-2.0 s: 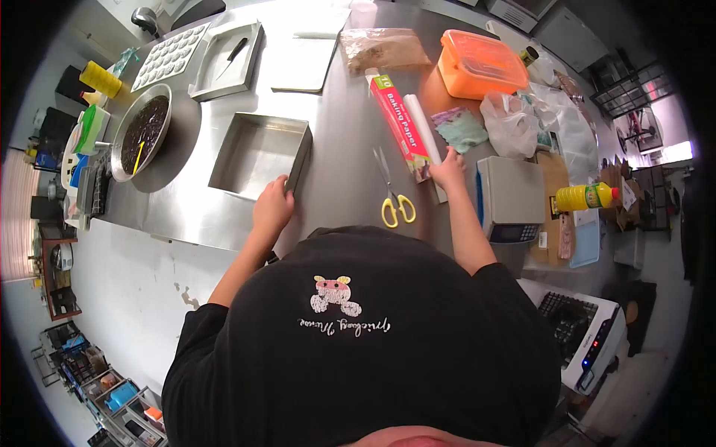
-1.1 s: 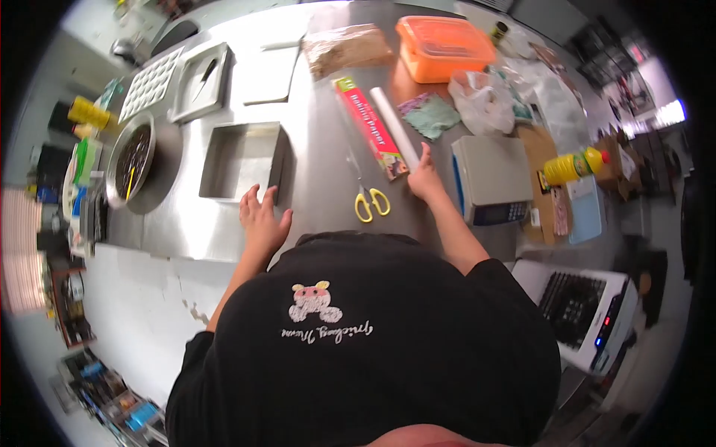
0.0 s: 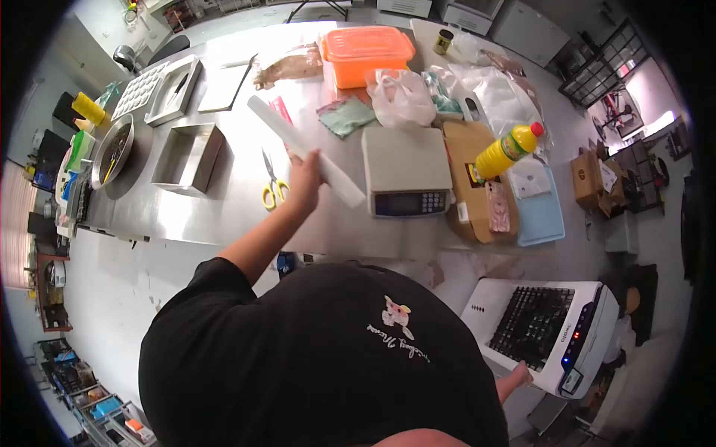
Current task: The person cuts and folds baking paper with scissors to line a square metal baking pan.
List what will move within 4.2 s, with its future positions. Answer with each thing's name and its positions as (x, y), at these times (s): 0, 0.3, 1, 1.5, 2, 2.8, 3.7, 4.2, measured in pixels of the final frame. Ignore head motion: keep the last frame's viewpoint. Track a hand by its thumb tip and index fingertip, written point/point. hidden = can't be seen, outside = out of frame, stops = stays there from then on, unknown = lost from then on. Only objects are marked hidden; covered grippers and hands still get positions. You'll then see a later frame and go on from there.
white baking paper roll: (305, 151) (288, 180) (305, 182) (312, 187) (339, 183) (187, 168) (160, 170) (161, 166)
white portable air cooler: (541, 330) (545, 330) (546, 333) (548, 335) (550, 316) stops
left hand: (316, 150)/(313, 149) (302, 176)/(294, 178) (320, 183)/(307, 183) (327, 195)/(316, 194) (355, 198)/(342, 190) (188, 161)/(203, 159) (165, 167)/(166, 168) (165, 162)/(168, 163)
right hand: (524, 364)/(524, 378) (527, 357)/(527, 370) (514, 355)/(509, 363) (510, 351)/(504, 356) (481, 290)/(481, 280) (219, 163)/(218, 133) (232, 143)/(245, 118) (243, 126)/(251, 106)

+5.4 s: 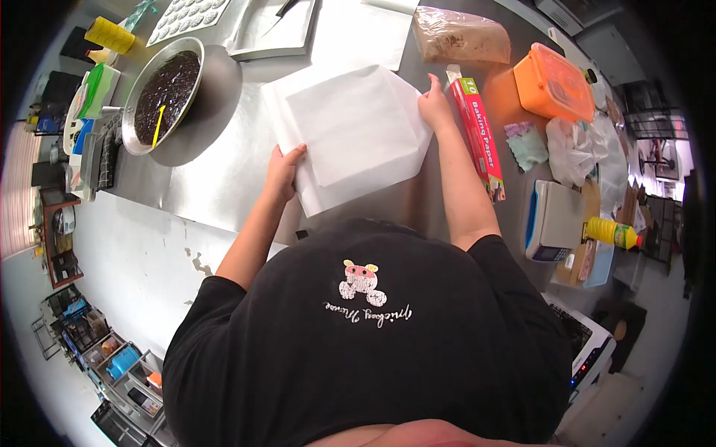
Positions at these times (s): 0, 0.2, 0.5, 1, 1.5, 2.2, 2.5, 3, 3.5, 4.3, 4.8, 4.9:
yellow-handled scissors: (452, 219) (452, 219) (452, 219) (452, 219) (452, 219) (452, 219) (452, 219) (452, 219) (452, 219) (460, 203) (465, 208) (469, 215)
right hand: (424, 99)/(431, 78) (424, 98)/(430, 78) (425, 97)/(431, 78) (429, 97)/(432, 78) (429, 99)/(432, 80) (428, 100)/(430, 81) (431, 98)/(433, 79) (432, 97)/(434, 78) (432, 98)/(433, 80) (465, 219)/(482, 204) (473, 229)/(479, 221) (479, 233)/(482, 230)

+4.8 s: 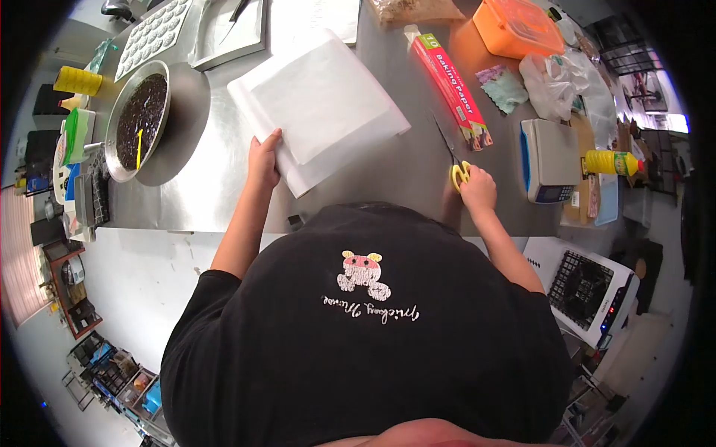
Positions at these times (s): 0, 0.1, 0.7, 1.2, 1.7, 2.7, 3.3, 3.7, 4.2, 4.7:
yellow-handled scissors: (454, 161) (460, 167) (451, 192) (430, 163) (429, 157) (422, 192) (350, 219) (348, 214) stops
left hand: (278, 130)/(272, 127) (279, 130)/(272, 128) (280, 132)/(274, 131) (281, 132)/(274, 131) (280, 133)/(272, 131) (279, 133)/(272, 129) (282, 133)/(273, 129) (282, 133)/(275, 131) (281, 132)/(275, 131) (267, 147)/(273, 138)
right hand: (467, 179)/(471, 170) (473, 182)/(475, 178) (457, 219)/(459, 213) (433, 184)/(438, 186) (433, 177)/(437, 181) (428, 210)/(433, 212) (355, 241)/(359, 241) (352, 233)/(359, 236) stops

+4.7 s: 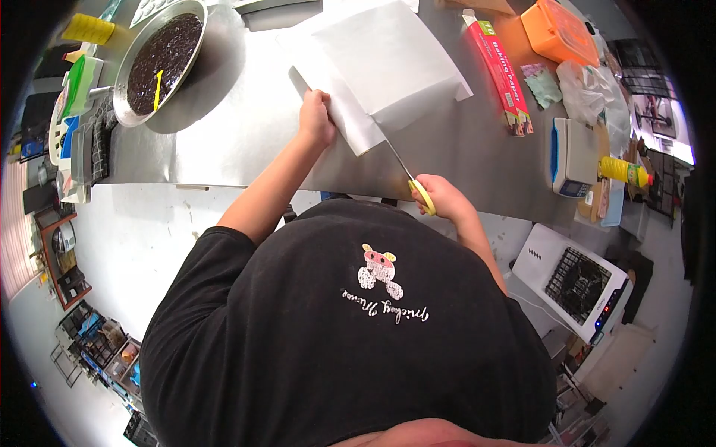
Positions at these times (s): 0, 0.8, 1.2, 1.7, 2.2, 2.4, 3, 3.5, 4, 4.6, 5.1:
white baking paper roll: (321, 91) (301, 107) (294, 108) (289, 110) (285, 111) (285, 112) (288, 112) (289, 114) (289, 114) (290, 115) (294, 117)
white baking paper sheet: (387, 68) (374, 73) (372, 74) (369, 76) (367, 75) (366, 76) (368, 76) (368, 76) (368, 74) (372, 72) (377, 72)
yellow-handled scissors: (408, 174) (407, 177) (406, 177) (402, 178) (408, 186) (399, 213) (362, 197) (359, 196) (351, 183) (335, 161) (323, 138)
left hand: (324, 95)/(329, 88) (309, 109)/(299, 85) (307, 112)/(296, 88) (304, 112)/(287, 89) (299, 115)/(282, 90) (298, 115)/(281, 91) (302, 116)/(281, 92) (301, 118)/(280, 93) (300, 117)/(278, 92) (302, 119)/(281, 96) (304, 125)/(284, 100)
right hand: (410, 192)/(417, 199) (407, 193)/(416, 200) (405, 193)/(414, 200) (401, 194)/(408, 199) (407, 206)/(411, 208) (401, 236)/(403, 234) (363, 220)/(368, 220) (359, 217)/(367, 222) (350, 198)/(359, 205) (335, 177)/(344, 187) (319, 153)/(332, 158)

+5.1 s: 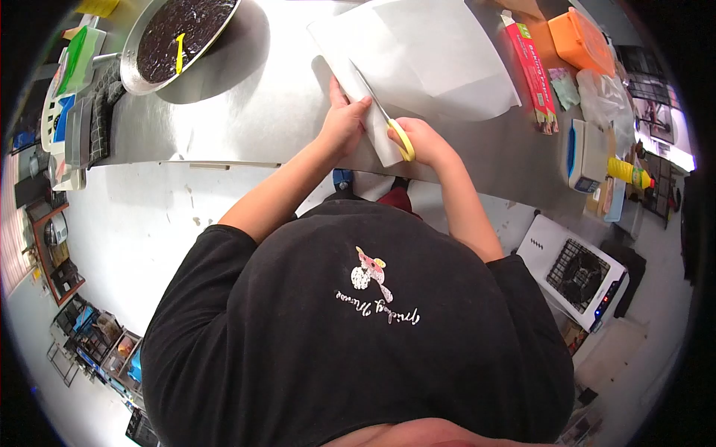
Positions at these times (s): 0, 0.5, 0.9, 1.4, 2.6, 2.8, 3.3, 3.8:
white baking paper roll: (356, 92) (350, 92) (343, 92) (340, 92) (334, 94) (310, 101) (384, 64) (573, 128)
yellow-handled scissors: (386, 116) (357, 75) (352, 74) (350, 74) (336, 65) (342, 85) (501, 175) (551, 186)
left hand: (370, 101)/(342, 72) (364, 101)/(341, 74) (354, 99)/(333, 71) (350, 100)/(330, 72) (346, 104)/(324, 75) (317, 107)/(304, 84) (385, 78)/(400, 51) (581, 136)/(575, 132)
right hand: (383, 132)/(391, 139) (357, 86)/(362, 100) (351, 85)/(358, 101) (347, 83)/(356, 100) (331, 77)/(344, 92) (344, 100)/(356, 107) (503, 194)/(507, 193) (552, 201)/(555, 199)

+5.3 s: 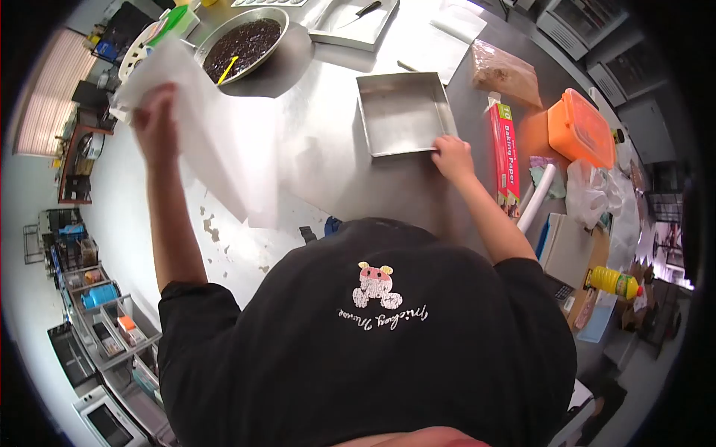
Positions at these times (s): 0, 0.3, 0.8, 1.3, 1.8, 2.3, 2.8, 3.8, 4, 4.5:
square metal baking pan: (405, 113) (458, 133) (479, 146) stops
white baking paper sheet: (218, 140) (304, 117) (354, 142) (346, 119) (352, 121) (350, 121) (354, 118) (359, 130) stops
left hand: (169, 92)/(172, 87) (347, 184)/(345, 175) (311, 198)/(310, 191) (304, 159)/(298, 156) (298, 146)/(286, 136) (319, 178)/(310, 157) (321, 179)/(311, 160) (313, 181)/(305, 160) unknown
right hand: (435, 156)/(433, 147) (470, 178)/(472, 178) (380, 214)/(369, 179) (342, 194)/(320, 173) (327, 177)/(313, 152) (325, 164)/(315, 151) (315, 147)/(299, 140) stops

